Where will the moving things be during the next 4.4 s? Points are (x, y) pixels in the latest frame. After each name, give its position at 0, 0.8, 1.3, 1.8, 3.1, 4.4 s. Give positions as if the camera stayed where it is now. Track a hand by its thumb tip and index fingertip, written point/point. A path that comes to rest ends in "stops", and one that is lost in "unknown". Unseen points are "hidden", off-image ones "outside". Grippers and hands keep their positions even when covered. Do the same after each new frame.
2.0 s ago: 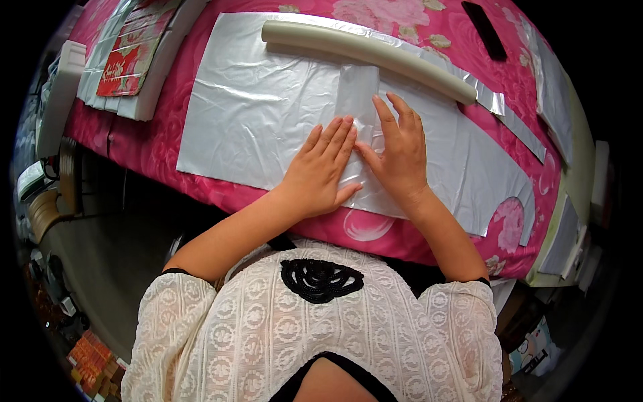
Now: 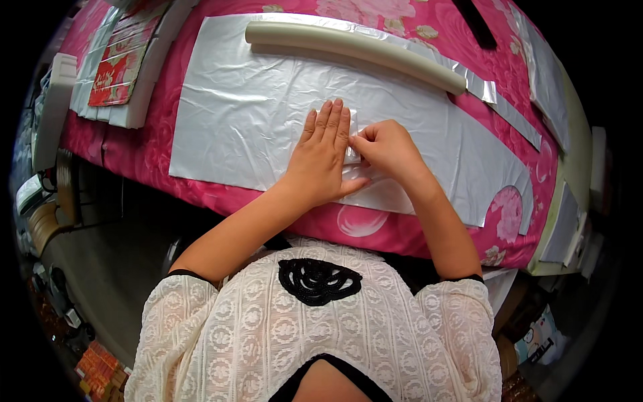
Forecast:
white plastic tube: (360, 47) (360, 47) (360, 47) (360, 47) (391, 129) (424, 150)
thin translucent plastic apron: (351, 136) (299, 181) (264, 213) (267, 210) outside outside
thin translucent plastic apron: (296, 111) (296, 111) (296, 111) (296, 111) (296, 111) (362, 132)
left hand: (363, 174)/(347, 110) (253, 224)/(262, 221) (259, 217)/(264, 217) (256, 218)/(254, 203) (397, 198)/(398, 129) (241, 112)/(242, 112)
right hand: (354, 138)/(358, 154) (269, 176)/(275, 123) (261, 213)/(242, 184) (273, 200)/(270, 193) (419, 173)/(425, 143) (391, 246)/(415, 243)

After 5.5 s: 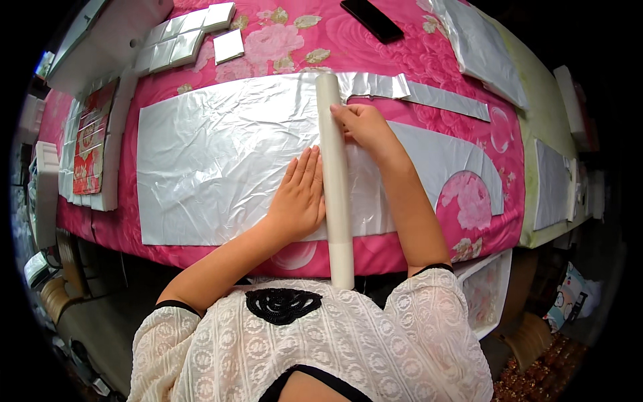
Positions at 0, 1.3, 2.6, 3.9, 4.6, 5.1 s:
white plastic tube: (335, 179) (339, 175) (238, 191) (183, 193) (208, 189) (227, 239)
thin translucent plastic apron: (291, 156) (284, 135) (291, 140) (245, 136) (255, 131) (267, 197)
left hand: (322, 195)/(317, 157) (328, 192)/(323, 156) (166, 220)/(161, 195) (195, 266)/(195, 244) (189, 255)/(216, 227) (201, 281)/(229, 282)
right hand: (332, 107)/(333, 120) (165, 162)/(162, 148) (201, 293)/(187, 276) (138, 166)/(156, 142) (174, 189)/(192, 169) (264, 101)/(267, 97)

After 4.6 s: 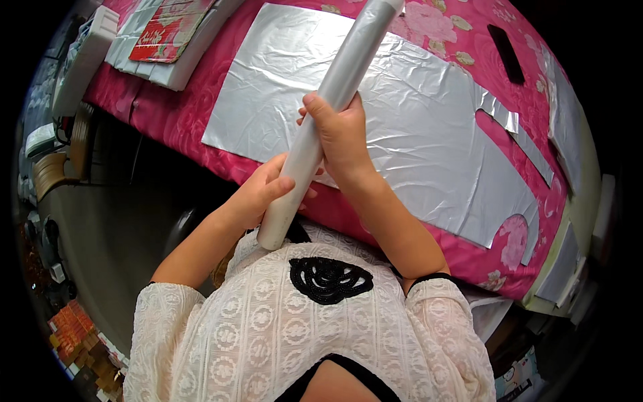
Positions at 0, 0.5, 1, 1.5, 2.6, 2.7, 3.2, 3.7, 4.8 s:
white plastic tube: (323, 116) (304, 175) (303, 180) (303, 182) (301, 184) (301, 184) (300, 183) (282, 221) (378, 148)
thin translucent plastic apron: (340, 85) (329, 150) (329, 155) (328, 157) (322, 162) (323, 162) (320, 162) (417, 139) (384, 121)
left hand: (292, 175)/(313, 159) (265, 211)/(284, 222) (273, 231)/(283, 224) (275, 238)/(274, 219) (252, 227)/(278, 239) (249, 226)/(275, 241) (245, 231)/(278, 241) (232, 265)/(247, 254) (351, 246)/(373, 195)
right hand: (303, 95)/(321, 87) (413, 67)/(410, 64) (398, 87)/(392, 90) (388, 114)/(383, 110) (384, 129)/(375, 114) (381, 128)/(373, 115) (373, 109)/(373, 116) (491, 94)/(488, 96) (401, 135)/(415, 94)

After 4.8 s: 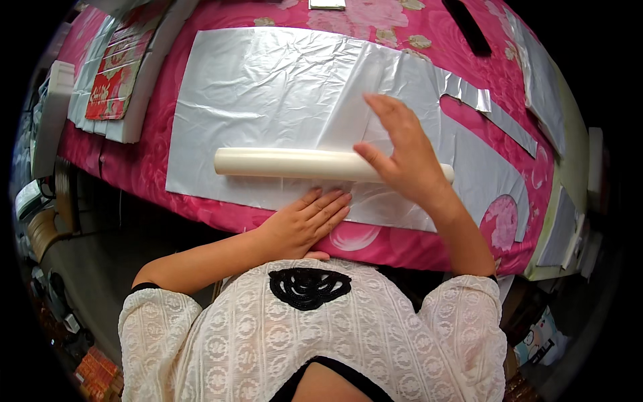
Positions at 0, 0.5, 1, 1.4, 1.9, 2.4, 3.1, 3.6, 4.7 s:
white plastic tube: (335, 165) (455, 108) (340, 128) (342, 57) stops
thin translucent plastic apron: (343, 129) (344, 134) (336, 152) (333, 156) (338, 205) (337, 195) (341, 126) (340, 124) (339, 146)
left hand: (330, 261)/(343, 207) (323, 259)/(350, 207) (337, 260)/(350, 211) (310, 249)/(329, 236) (311, 252)/(327, 228) (313, 195)/(330, 166) (344, 206)/(336, 150) (322, 166)/(327, 158) (323, 162)/(310, 122)
right hand: (358, 145)/(366, 97) (455, 125)/(467, 103) (359, 140)/(346, 113) (362, 85)/(350, 52) (349, 198)/(333, 178) (357, 185)/(348, 171) (350, 151)/(358, 145) (358, 146)/(349, 120) (356, 153)/(359, 164)

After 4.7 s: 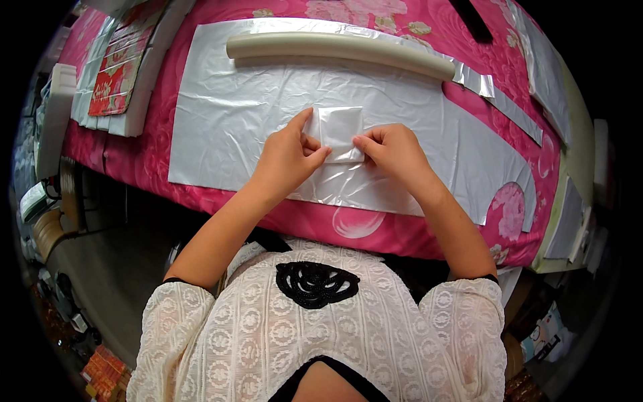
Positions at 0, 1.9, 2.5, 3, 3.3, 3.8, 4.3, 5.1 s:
white plastic tube: (344, 46) (344, 46) (344, 46) (372, 107) (392, 126) (417, 155) (436, 158) (412, 157)
thin translucent plastic apron: (341, 134) (295, 61) outside stops
thin translucent plastic apron: (301, 106) (301, 106) (301, 106) (301, 106) (301, 106) (465, 166) (378, 147) (354, 131)
left hand: (325, 150)/(311, 111) (229, 202)/(239, 148) (262, 203)/(258, 160) (355, 201)/(367, 150) (398, 200)/(408, 153) (410, 236)/(421, 196) (367, 167)/(363, 168) (322, 120)/(343, 96)
right hand: (357, 141)/(362, 151) (318, 75)/(324, 71) (340, 13)/(346, 0) (411, 187)/(416, 161) (463, 172)/(476, 148) (525, 184)/(528, 185) (382, 245)/(392, 217) (386, 250)/(403, 247)

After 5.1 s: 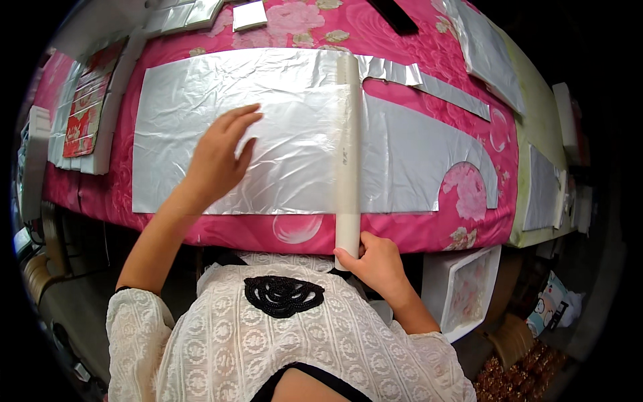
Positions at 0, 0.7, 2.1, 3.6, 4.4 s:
white plastic tube: (348, 159) (346, 161) (348, 166) (347, 162) (226, 173)
thin translucent plastic apron: (291, 146) (299, 133) (276, 111) (345, 134) (224, 132)
left hand: (249, 139)/(262, 114) (331, 177)/(328, 137) (342, 178)/(332, 138) (326, 185)/(331, 136) unknown
right hand: (337, 252)/(356, 248) (343, 114)/(353, 138) (162, 149)/(167, 97) (349, 201)/(344, 161) (237, 174)/(216, 144)

